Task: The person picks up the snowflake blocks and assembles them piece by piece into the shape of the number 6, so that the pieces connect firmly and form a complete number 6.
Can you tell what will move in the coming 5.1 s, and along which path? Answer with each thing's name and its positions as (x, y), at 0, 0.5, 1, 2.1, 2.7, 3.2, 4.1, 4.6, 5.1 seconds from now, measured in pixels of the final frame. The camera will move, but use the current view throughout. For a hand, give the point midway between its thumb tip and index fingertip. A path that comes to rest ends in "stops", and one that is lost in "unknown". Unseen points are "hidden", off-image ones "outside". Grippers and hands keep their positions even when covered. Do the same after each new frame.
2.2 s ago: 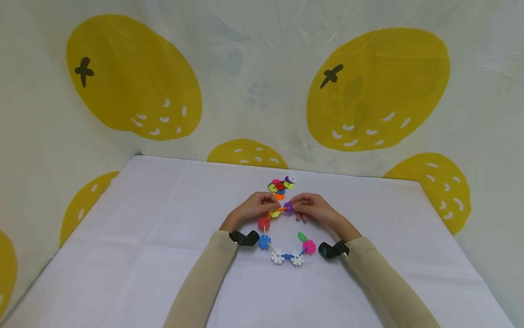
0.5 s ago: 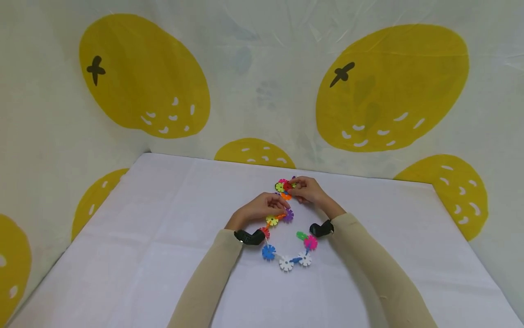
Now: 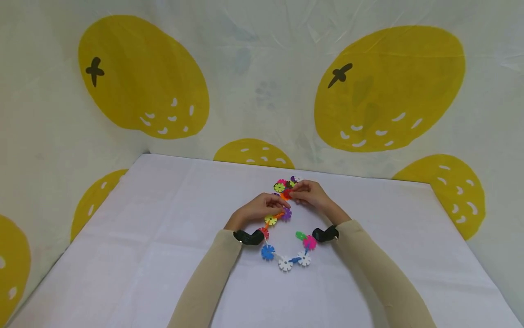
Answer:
red snowflake block: (287, 193) (294, 199) (296, 210) (292, 210) (293, 215) (293, 215) (293, 214) (292, 212) (290, 210)
purple snowflake block: hidden hidden hidden hidden (275, 195) (275, 195) (280, 196) (287, 199) (298, 209)
right hand: (297, 193) (303, 199) (305, 211) (299, 212) (296, 200) (282, 196) (286, 200) (292, 201) (303, 204)

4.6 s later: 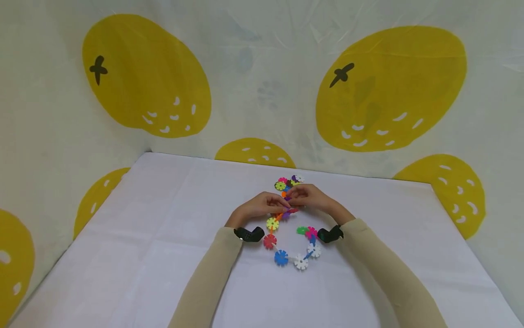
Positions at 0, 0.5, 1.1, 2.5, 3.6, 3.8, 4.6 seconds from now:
purple snowflake block: (288, 198) (299, 207) stops
left hand: (292, 211) (292, 209) (292, 209) (292, 209) (298, 208) (304, 220) (310, 225)
right hand: (294, 200) (304, 203) (307, 205) (313, 210) (315, 217) (315, 217) (316, 222)

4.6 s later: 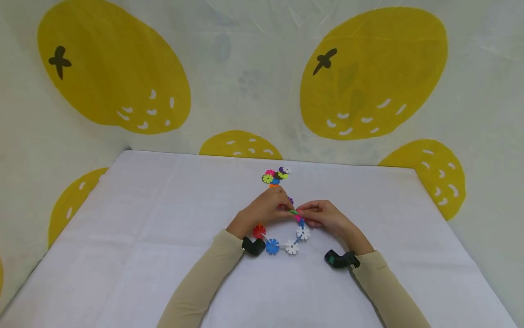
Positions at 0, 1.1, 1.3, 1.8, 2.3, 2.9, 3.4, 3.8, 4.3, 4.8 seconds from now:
left hand: (299, 216) (299, 216) (300, 216) (298, 209) (297, 210) (297, 211) (298, 208) (293, 207) stops

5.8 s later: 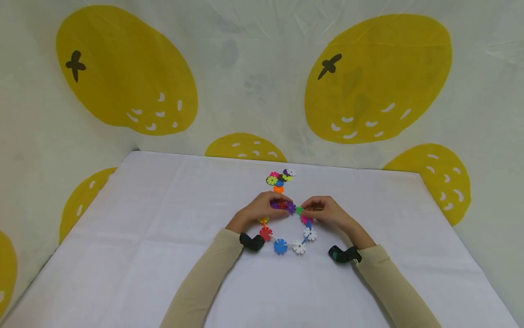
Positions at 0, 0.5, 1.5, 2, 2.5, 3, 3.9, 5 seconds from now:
red snowflake block: (283, 206) (283, 207) (282, 208) (288, 203) (297, 208) (291, 214) stops
purple snowflake block: (292, 208) (291, 209) (290, 211) (296, 208) (303, 215) (295, 222) stops
left hand: (296, 208) (295, 210) (296, 213) (290, 196) (290, 206) (282, 208) stops
right hand: (307, 212) (306, 212) (304, 215) (309, 211) (313, 220) (308, 216) (287, 191) (290, 195)

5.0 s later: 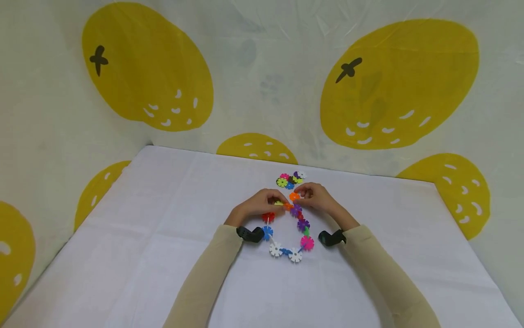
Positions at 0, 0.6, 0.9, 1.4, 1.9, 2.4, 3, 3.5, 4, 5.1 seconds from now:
white snowflake block: (301, 175) (301, 175) (301, 175) (301, 175) (301, 175) (301, 175) (301, 175) (301, 175) (305, 174) (304, 188)
right hand: (300, 198) (306, 197) (306, 197) (304, 202) (302, 204) (301, 204) (304, 196) (307, 179) (308, 172) (312, 184)

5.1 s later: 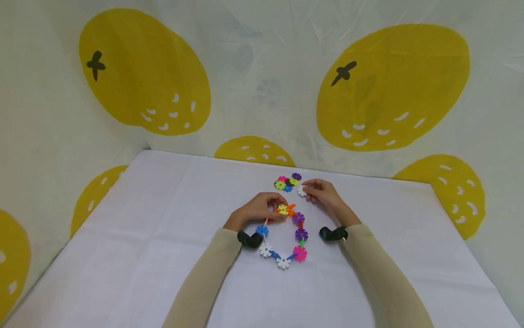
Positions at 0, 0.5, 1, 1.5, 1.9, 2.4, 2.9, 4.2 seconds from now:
white snowflake block: (302, 190) (301, 199) (298, 204) stops
right hand: (309, 187) (308, 196) (306, 199) (306, 202) (305, 201) (306, 200) (305, 200) (305, 184)

